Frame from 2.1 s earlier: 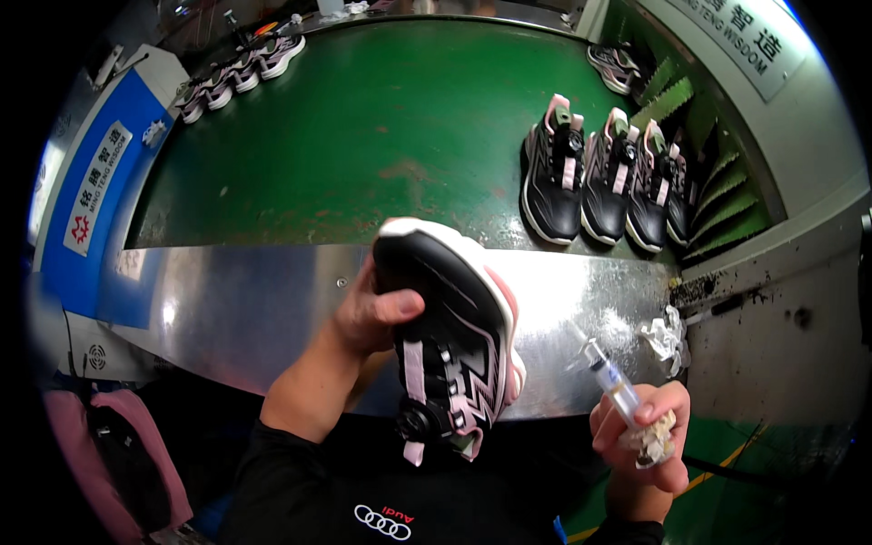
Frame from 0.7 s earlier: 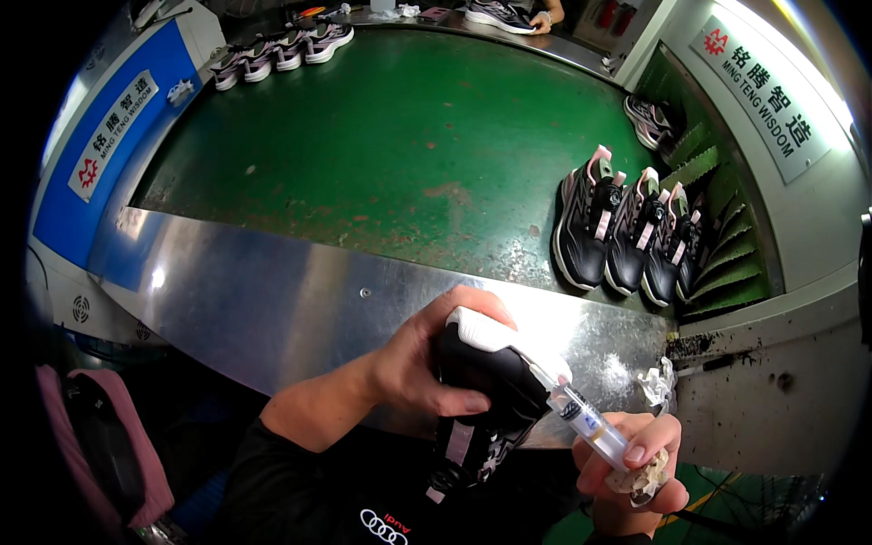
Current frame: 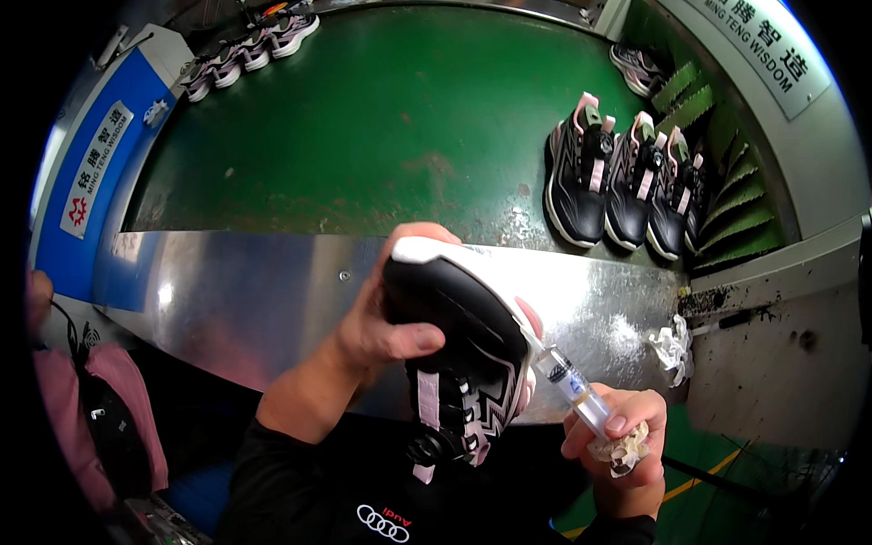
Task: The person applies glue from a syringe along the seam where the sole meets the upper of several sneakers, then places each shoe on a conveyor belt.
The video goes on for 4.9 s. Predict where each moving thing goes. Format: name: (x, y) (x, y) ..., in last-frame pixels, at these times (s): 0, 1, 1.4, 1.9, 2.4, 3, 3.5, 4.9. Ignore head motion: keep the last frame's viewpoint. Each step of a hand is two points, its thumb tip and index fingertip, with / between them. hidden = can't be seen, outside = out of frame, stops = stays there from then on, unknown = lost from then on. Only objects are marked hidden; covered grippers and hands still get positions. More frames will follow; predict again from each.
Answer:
clear glue syringe with tissue wad: (574, 388) (549, 409) (540, 433) (537, 437) (532, 430) (522, 406) (510, 409) (599, 512)
black and pink sneaker: (459, 347) (459, 315) (460, 318) (458, 323) (442, 326) (416, 335) (432, 360) (513, 390)
left hand: (434, 343)/(446, 234) (399, 246)/(445, 217) (387, 228)/(440, 215) (388, 213)/(433, 207) (377, 208)/(407, 209) (312, 293)/(321, 267) (310, 387)/(319, 354) (498, 462)/(527, 439)
right hand: (657, 489)/(604, 426) (597, 486)/(560, 437) (585, 505)/(553, 464) (567, 509)/(547, 469) (556, 503)/(540, 462) (522, 480)/(527, 438) (508, 482)/(513, 444) outside

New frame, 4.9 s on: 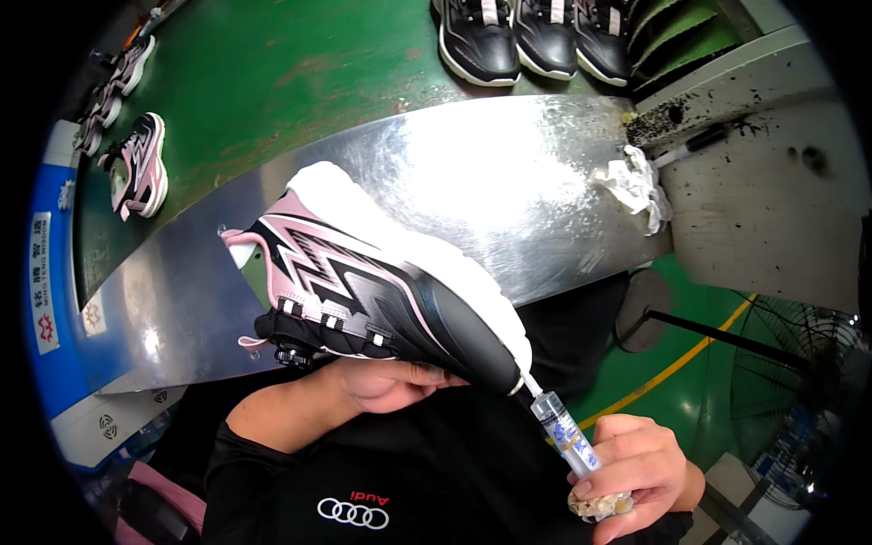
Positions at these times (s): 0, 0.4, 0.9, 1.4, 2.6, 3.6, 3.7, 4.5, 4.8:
clear glue syringe with tissue wad: (565, 433) (579, 414) (564, 401) (549, 390) (553, 195) (545, 192) (545, 189) (570, 207) (565, 241)
black and pink sneaker: (379, 283) (399, 276) (409, 262) (406, 246) (326, 274) (426, 28) stops
black and pink sneaker: (136, 166) (136, 166) (136, 166) (136, 166) (136, 166) (136, 166) (142, 156) (278, 224) (283, 220)
left hand: (428, 378)/(458, 341) (461, 352)/(482, 313) (477, 326)/(492, 287) (480, 314)/(508, 282) (311, 398)/(333, 308) (119, 199)/(131, 202) (116, 192)/(124, 198) (188, 231)/(198, 244) (213, 149)/(221, 158)
right hand: outside/(580, 496) (566, 526)/(571, 474) (526, 469)/(539, 451) (515, 429)/(519, 423) (515, 271)/(533, 224) (513, 263)/(532, 216) (512, 262)/(530, 215) (538, 270)/(557, 224) (547, 298)/(557, 250)

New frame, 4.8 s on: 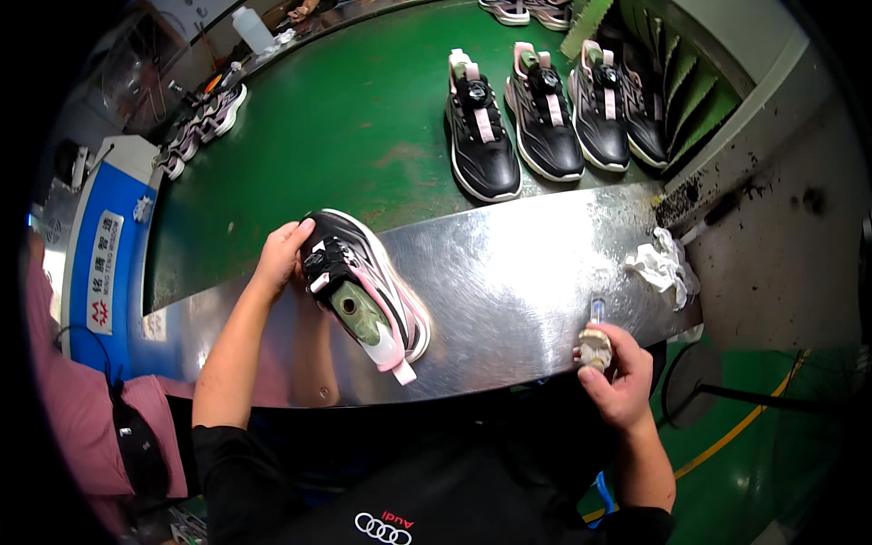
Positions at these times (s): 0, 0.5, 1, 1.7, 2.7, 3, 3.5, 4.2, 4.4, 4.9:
clear glue syringe with tissue wad: (595, 320) (577, 314) (465, 338) (435, 339) (476, 336) (482, 348) (494, 390) (506, 398) (503, 391) (482, 374)
black and pink sneaker: (362, 290) (373, 301) (397, 335) (409, 346) (367, 309) (360, 296) (374, 296) (390, 300) (390, 308) (382, 327)
left hand: (305, 221)/(310, 229) (335, 264)/(359, 209) (367, 346)/(354, 249) (379, 360)/(358, 262) (331, 285)/(357, 220) (316, 258)/(360, 210) (316, 236)/(359, 219) (320, 226)/(355, 214) (302, 239)/(331, 229) (280, 322)/(289, 306)
right hand: (579, 369)/(589, 328) (603, 415)/(593, 333) (643, 447)/(504, 375) (571, 456)/(479, 374) (554, 418)/(507, 368) (553, 430)/(506, 377) (550, 465)/(518, 427) (545, 471)/(520, 432) (539, 462)/(517, 425) (495, 451)/(491, 409)

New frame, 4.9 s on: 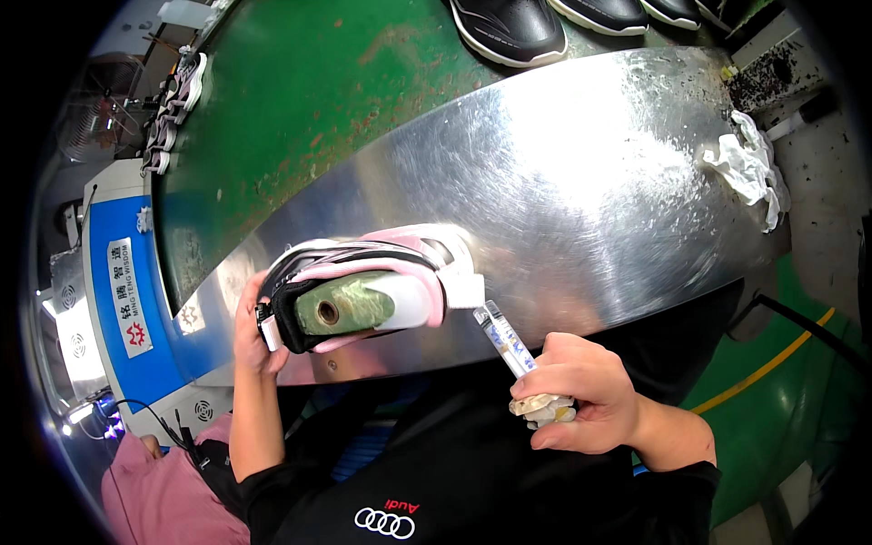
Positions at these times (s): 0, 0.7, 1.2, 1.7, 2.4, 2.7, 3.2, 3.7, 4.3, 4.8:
clear glue syringe with tissue wad: (507, 341) (497, 368) (519, 443) (623, 500) (641, 462) (635, 445) (631, 439) (631, 431) (669, 219) (654, 180)
black and pink sneaker: (365, 289) (390, 318) (391, 322) (452, 311) (490, 290) (482, 280) (485, 265) (489, 262) (380, 324) outside
left hand: (266, 299)/(277, 273) (350, 423)/(365, 351) (409, 443)/(452, 363) (523, 408)/(561, 379) (569, 369)/(592, 326) (571, 368)/(604, 333) (574, 364)/(617, 319) (580, 357)/(625, 315) (375, 428)/(410, 340) (400, 154)/(426, 139)
right hand: (526, 447)/(519, 396) (511, 476)/(503, 426) outside/(520, 505) outside (585, 519)/(598, 510) (581, 479)/(597, 481) (593, 461)/(595, 467) (598, 453)/(599, 459) (621, 305)/(642, 258) (612, 267)/(630, 217)

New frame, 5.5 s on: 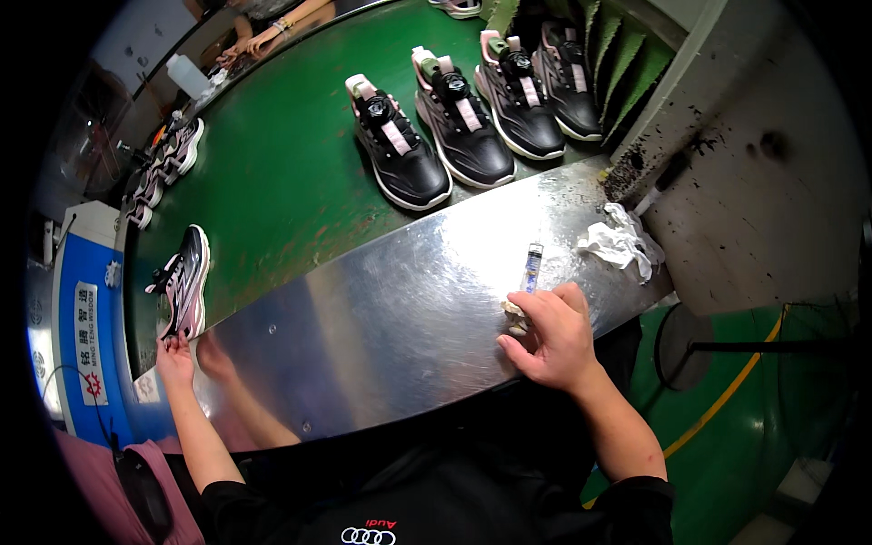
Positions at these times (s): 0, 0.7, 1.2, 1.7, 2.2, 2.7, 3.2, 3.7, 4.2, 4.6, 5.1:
clear glue syringe with tissue wad: (530, 272) (532, 272) (552, 288) (554, 291) (451, 361) (378, 374) (378, 367) (392, 355) (413, 347) (427, 365) (456, 402)
black and pink sneaker: (183, 286) (263, 323) (316, 314) (347, 307) (306, 356) (287, 379) (281, 375) (289, 357) (309, 336) (310, 328) (323, 324)
left hand: (156, 336)/(166, 339) (245, 384)/(254, 385) (247, 290)/(249, 279) (295, 248)/(305, 222) (314, 353)/(298, 274) (338, 382)/(309, 299) (331, 382)/(302, 295) (301, 359)/(289, 276) (273, 325)/(287, 258) (258, 298)/(286, 250) (247, 287)/(288, 253)
right hand: (509, 338)/(514, 301) (503, 333)/(515, 296) (537, 336)/(544, 295) (566, 359)/(563, 307) (584, 487)/(480, 394) (505, 484)/(407, 405) (507, 481)/(406, 407) (502, 450)/(429, 387) (499, 431)/(442, 379) (498, 440)/(451, 397) (518, 472)/(475, 435)

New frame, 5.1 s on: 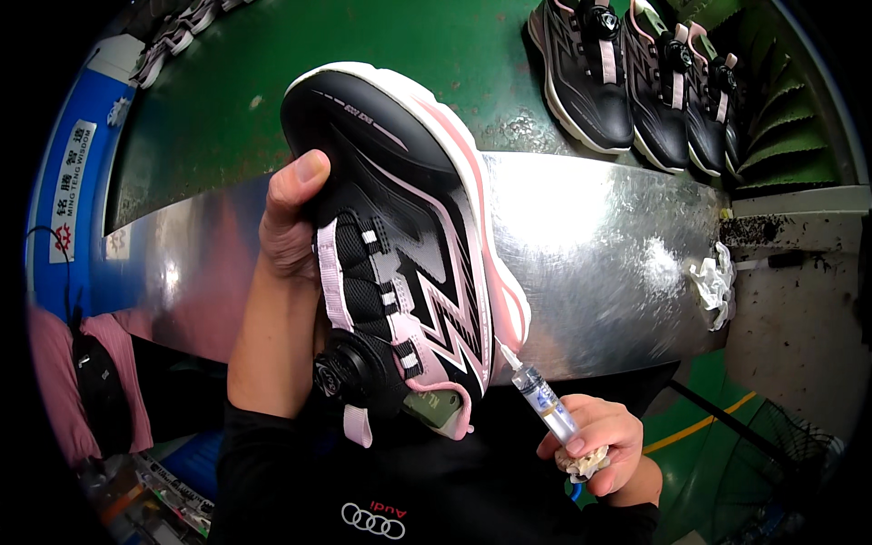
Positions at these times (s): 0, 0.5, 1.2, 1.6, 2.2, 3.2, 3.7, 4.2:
clear glue syringe with tissue wad: (545, 402) (545, 399) (528, 359) (510, 357) (504, 395) (618, 496) (609, 479) (605, 456)
black and pink sneaker: (402, 248) (410, 251) (357, 273) (347, 285) (394, 304) (484, 318) (510, 313) (527, 293)
left hand: (294, 153)/(378, 121) (305, 123)/(373, 109) (258, 219)/(278, 188) (249, 307)/(258, 277) (339, 430)/(365, 356) (519, 416)/(550, 392) (557, 394)/(581, 368) (581, 385)/(616, 354)
right hand: (599, 500)/(560, 449) (585, 491)/(557, 442) (542, 452)/(532, 403) (520, 453)/(511, 401) (511, 486)/(510, 443) outside (552, 542)/(581, 521) (552, 487)/(575, 482)

